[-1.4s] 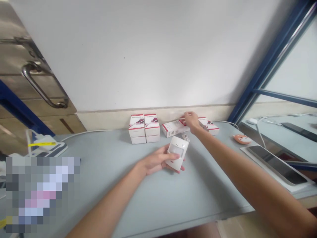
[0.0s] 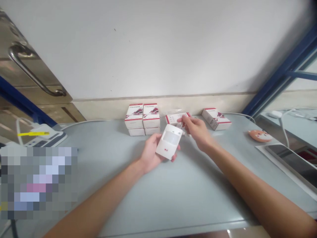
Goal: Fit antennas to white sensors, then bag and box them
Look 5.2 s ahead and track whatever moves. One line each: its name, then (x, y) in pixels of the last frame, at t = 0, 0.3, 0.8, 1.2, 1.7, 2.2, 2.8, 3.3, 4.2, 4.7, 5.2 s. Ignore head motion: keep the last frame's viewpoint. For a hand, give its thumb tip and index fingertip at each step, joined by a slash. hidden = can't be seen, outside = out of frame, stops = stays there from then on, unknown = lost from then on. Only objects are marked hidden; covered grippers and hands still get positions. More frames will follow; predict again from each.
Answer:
white motion sensor with antenna: (169, 141) (176, 150) (173, 148) (173, 151) (173, 152) (173, 151) (172, 148) (168, 145) (164, 140) (163, 138) (170, 144)
clear plastic bag: (175, 113) (175, 113) (175, 113) (175, 113) (175, 113) (175, 113) (175, 113) (175, 113) (179, 117) (185, 116) (188, 121)
left hand: (164, 136)/(178, 139) (169, 144)/(179, 144) (167, 140)/(179, 150) (168, 146)/(180, 155) (168, 144)/(181, 152) (167, 145)/(181, 151) (165, 144)/(179, 146) (162, 140)/(174, 140) (159, 137)/(170, 137) (158, 136)/(168, 134) (164, 140)/(172, 138)
right hand: (183, 116)/(179, 124) (203, 104)/(198, 110) (222, 95)/(218, 104) (232, 90)/(234, 103) (222, 99)/(222, 98) (218, 103)/(223, 102) (207, 107)/(209, 106) (185, 118)/(184, 118) (182, 107)/(178, 111) (198, 111)/(199, 105) (198, 113)/(200, 106)

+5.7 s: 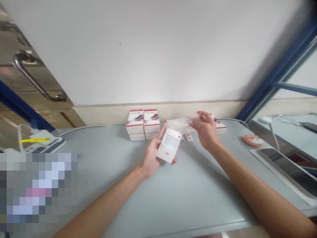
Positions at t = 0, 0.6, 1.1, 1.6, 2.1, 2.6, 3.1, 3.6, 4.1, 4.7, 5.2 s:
white motion sensor with antenna: (169, 145) (169, 147) (167, 141) (171, 136) (172, 139) (174, 138) (174, 138) (172, 141) (174, 142) (174, 143) (162, 135)
clear plastic bag: (179, 125) (179, 126) (173, 125) (174, 126) (173, 133) (174, 136) (174, 138) (173, 139) (175, 143) (174, 144) (163, 135)
left hand: (163, 141)/(168, 130) (164, 135)/(169, 136) (164, 133)/(163, 130) (168, 141)/(166, 134) (168, 146)/(166, 141) (172, 147)/(166, 136) (175, 149)/(170, 133) (177, 147)/(169, 130) (176, 153)/(170, 135) (177, 160)/(173, 137) (168, 141)/(165, 135)
right hand: (192, 123)/(198, 115) (191, 126)/(194, 116) (175, 130)/(175, 139) (176, 135)/(178, 138) (176, 148)/(175, 144) (176, 146)/(181, 143) (178, 150)/(177, 147) (179, 137)/(183, 140) (178, 152)/(176, 143) (175, 156)/(175, 150) (170, 151)/(169, 145)

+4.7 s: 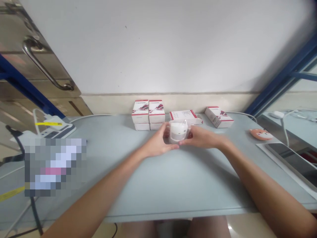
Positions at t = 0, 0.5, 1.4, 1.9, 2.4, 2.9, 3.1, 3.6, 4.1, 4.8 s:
white motion sensor with antenna: (178, 131) (167, 122) (160, 115) (158, 114) (168, 121) (168, 120) (169, 121) (175, 126) (172, 132) (173, 122)
clear plastic bag: (178, 132) (167, 122) (162, 116) (161, 115) (168, 120) (168, 120) (169, 120) (175, 126) (171, 133) (173, 122)
left hand: (181, 147)/(177, 125) (172, 128)/(169, 123) (158, 111)/(158, 107) (156, 111)/(156, 107) (164, 118)/(166, 110) (168, 127)/(157, 105) (173, 133)/(161, 108) (177, 136)/(173, 121) (172, 121)/(174, 130) (177, 127)/(169, 122)
right hand: (179, 143)/(178, 138) (173, 139)/(172, 133) (186, 113)/(186, 119) (175, 128)/(176, 131) (177, 121)/(180, 117) (182, 115)/(180, 122) (181, 117)/(181, 122) (186, 115)/(190, 123) (183, 117)/(188, 126) (181, 123)/(187, 125)

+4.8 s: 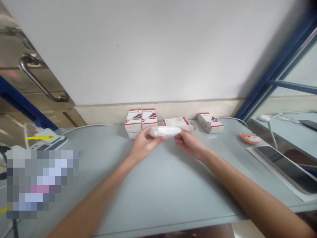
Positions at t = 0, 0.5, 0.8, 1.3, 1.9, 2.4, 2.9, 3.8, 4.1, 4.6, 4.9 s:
white motion sensor with antenna: (165, 132) (159, 135) (157, 139) (193, 108) (198, 110) (168, 119) (161, 119) (158, 120) (165, 123) (166, 126) (164, 129)
clear plastic bag: (165, 132) (159, 135) (157, 139) (193, 106) (198, 108) (168, 117) (161, 117) (157, 118) (165, 121) (166, 124) (164, 127)
red and white carton: (177, 124) (177, 124) (177, 124) (177, 124) (182, 123) (163, 137) (161, 141) (161, 147) (165, 149) (168, 148) (168, 148)
left hand: (168, 137)/(161, 132) (153, 125)/(158, 136) (156, 125)/(156, 134) (175, 97)/(174, 101) (195, 128)/(189, 108) (172, 138)/(161, 123) (172, 138)/(158, 123) (169, 138)/(144, 121) (159, 128)/(154, 119) (163, 132)/(156, 119) (164, 134)/(159, 121)
right hand: (173, 132)/(178, 134) (168, 139)/(173, 143) (162, 151)/(168, 139) (193, 112)/(196, 101) (195, 114)/(199, 105) (173, 132)/(171, 124) (173, 136)/(166, 120) (176, 133)/(172, 131) (177, 135)/(175, 140) (178, 131)/(175, 123) (178, 131)/(172, 123)

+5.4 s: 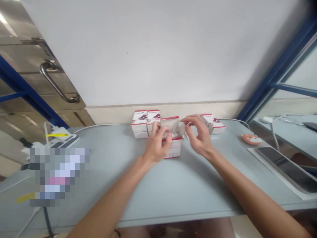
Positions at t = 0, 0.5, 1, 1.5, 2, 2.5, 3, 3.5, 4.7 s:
small white mounting bracket: (188, 135) (188, 133) (178, 134) hidden hidden hidden hidden hidden hidden
tiny white plastic connector: hidden hidden hidden hidden hidden hidden (187, 130) (160, 134) hidden
left hand: (169, 134)/(169, 134) (173, 140)/(163, 134) (176, 141)/(163, 136) (176, 141)/(164, 134) (175, 141)/(170, 130) (175, 141)/(164, 133) (176, 141)/(163, 133) (175, 142)/(163, 130) (173, 138)/(174, 133)
right hand: (188, 125)/(182, 124) (184, 131)/(182, 131) (179, 133)/(180, 133) (177, 137)/(170, 127) (173, 132)/(167, 126) (186, 128)/(182, 124) (187, 130)/(187, 129) (170, 135)/(163, 134) (174, 130)/(168, 124)

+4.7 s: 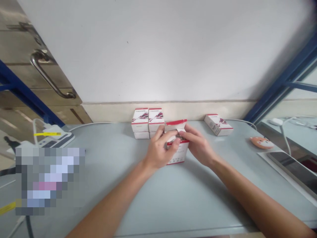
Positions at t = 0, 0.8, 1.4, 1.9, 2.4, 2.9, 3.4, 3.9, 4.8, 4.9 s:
red and white carton: (177, 149) (176, 148) (171, 117) (141, 111) stops
red and white carton: (218, 125) (218, 125) (218, 125) (218, 125) (218, 125) (209, 122) (182, 132) (185, 141) (188, 142) (184, 139)
left hand: (178, 139)/(180, 134) (172, 136)/(173, 134) (129, 117)/(133, 114) (131, 121)/(138, 116) (126, 116)/(137, 111) (126, 115)/(135, 113) (169, 130)/(166, 125) (186, 143)/(179, 132) (187, 147)/(186, 137) (185, 146)/(183, 139)
right hand: (180, 131)/(172, 124) (180, 139)/(181, 140) (170, 131)/(178, 115) (133, 124)/(131, 111) (184, 120)/(183, 109) (207, 121)/(210, 117) (189, 128)/(177, 126) (187, 133)/(184, 128) (195, 138)/(187, 135) (195, 137)/(189, 134)

